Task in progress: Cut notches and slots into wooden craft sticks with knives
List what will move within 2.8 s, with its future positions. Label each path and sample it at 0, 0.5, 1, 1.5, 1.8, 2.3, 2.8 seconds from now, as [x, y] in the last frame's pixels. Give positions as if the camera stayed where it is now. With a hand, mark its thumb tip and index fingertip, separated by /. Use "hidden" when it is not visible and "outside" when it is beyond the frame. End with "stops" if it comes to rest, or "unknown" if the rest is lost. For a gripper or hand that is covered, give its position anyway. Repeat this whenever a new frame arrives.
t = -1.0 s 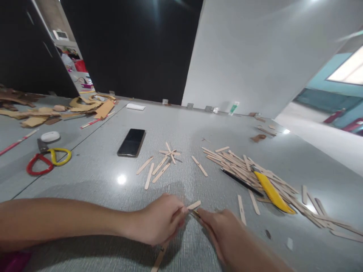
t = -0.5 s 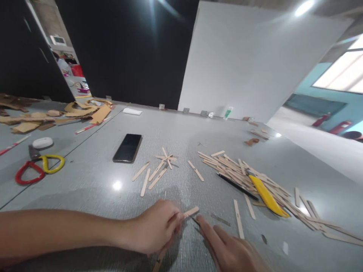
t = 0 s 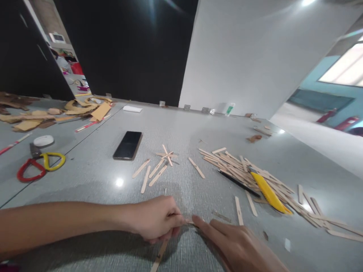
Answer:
notched wooden craft stick: [187, 221] [187, 221] [187, 219] [187, 221] [193, 204] stops
slim metal craft knife: hidden [194, 225] [200, 221] [207, 217] [214, 214] [208, 211] [211, 210]
left hand: [187, 221]/[172, 237] [188, 221]/[172, 238] [184, 222]/[171, 239] [185, 222]/[172, 237] [192, 204]/[183, 226] [195, 207]/[185, 227] [196, 212]/[184, 227]

